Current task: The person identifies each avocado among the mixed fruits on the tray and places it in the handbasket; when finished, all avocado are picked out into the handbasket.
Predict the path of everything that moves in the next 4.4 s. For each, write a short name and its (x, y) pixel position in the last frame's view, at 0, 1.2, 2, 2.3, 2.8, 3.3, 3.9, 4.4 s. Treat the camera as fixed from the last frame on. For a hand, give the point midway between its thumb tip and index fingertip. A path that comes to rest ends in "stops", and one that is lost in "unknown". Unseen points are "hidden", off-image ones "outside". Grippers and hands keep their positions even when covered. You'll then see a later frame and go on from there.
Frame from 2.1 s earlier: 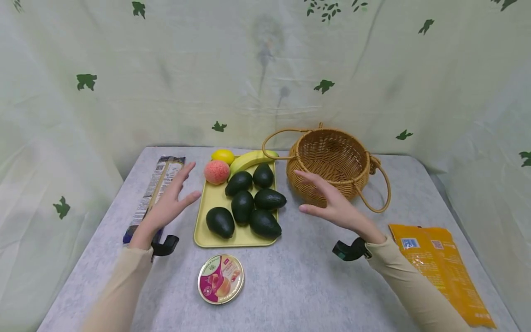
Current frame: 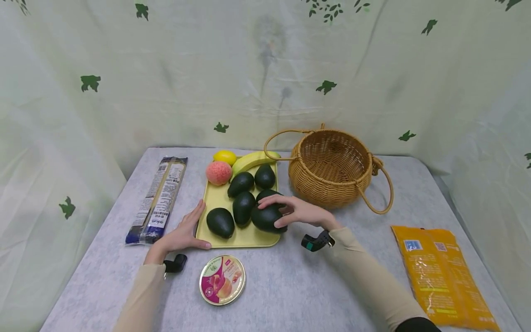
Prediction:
dark green avocado: (268, 218) (325, 152) (326, 169) stops
right hand: (259, 214) (317, 146) (311, 153) (316, 149) (304, 155) (252, 196) (214, 216) (204, 222)

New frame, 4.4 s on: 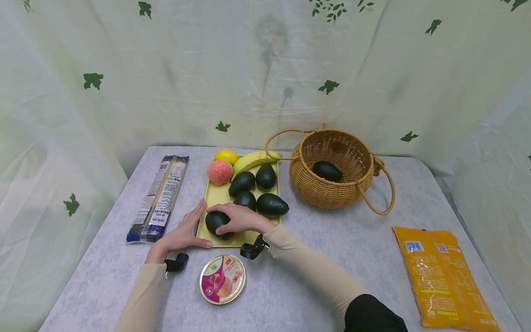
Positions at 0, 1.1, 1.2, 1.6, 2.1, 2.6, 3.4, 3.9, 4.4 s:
dark green avocado: (219, 224) (257, 193) (264, 187) (307, 163) (345, 152) (342, 154) (326, 168) stops
right hand: (205, 221) (249, 186) (258, 180) (302, 157) (340, 145) (335, 149) (319, 161) (310, 152) (282, 168)

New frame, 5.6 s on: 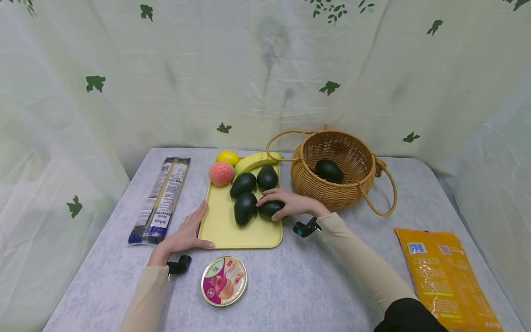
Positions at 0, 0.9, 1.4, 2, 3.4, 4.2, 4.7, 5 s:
dark green avocado: (271, 208) (278, 196) (298, 167) (342, 150) (337, 178) (337, 178) hidden hidden
right hand: (258, 211) (264, 195) (290, 164) (334, 141) (328, 168) (314, 159) (276, 200) (265, 206)

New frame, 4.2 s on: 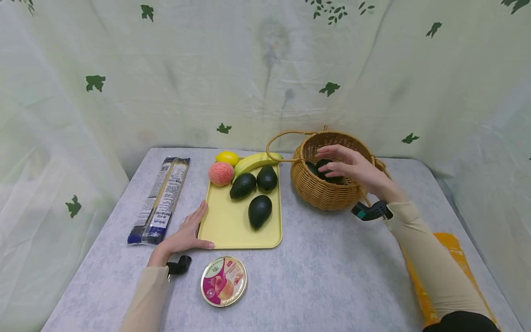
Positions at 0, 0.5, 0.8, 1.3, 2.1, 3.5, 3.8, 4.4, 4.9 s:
dark green avocado: (260, 211) (260, 211) (260, 211) (260, 212) (263, 205) (356, 151) (358, 151) (357, 157) (348, 176)
right hand: (314, 159) (276, 200) (265, 206) (247, 207) (247, 202) (345, 141) (345, 143) (341, 152) (337, 151)

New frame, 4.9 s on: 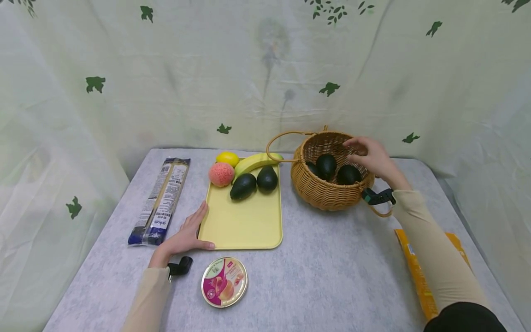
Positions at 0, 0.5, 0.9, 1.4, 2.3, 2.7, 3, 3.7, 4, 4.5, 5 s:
dark green avocado: (267, 180) (267, 180) (267, 180) (267, 180) (265, 181) (268, 182) (270, 186) (282, 180) (304, 161) (338, 146) (349, 146)
right hand: (337, 151) (311, 150) (278, 161) (257, 173) (251, 180) (254, 183) (255, 188) (270, 179) (293, 160) (327, 140) (337, 139)

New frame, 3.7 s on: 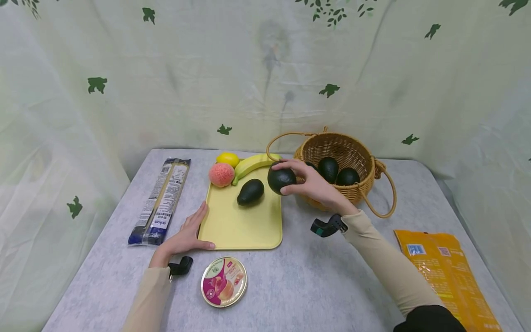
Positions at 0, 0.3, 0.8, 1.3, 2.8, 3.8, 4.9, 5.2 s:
dark green avocado: (282, 180) (304, 161) (337, 147) (348, 147) (313, 166) stops
right hand: (270, 179) (292, 160) (327, 141) (337, 140) (311, 141) (253, 181) (241, 193) (242, 186)

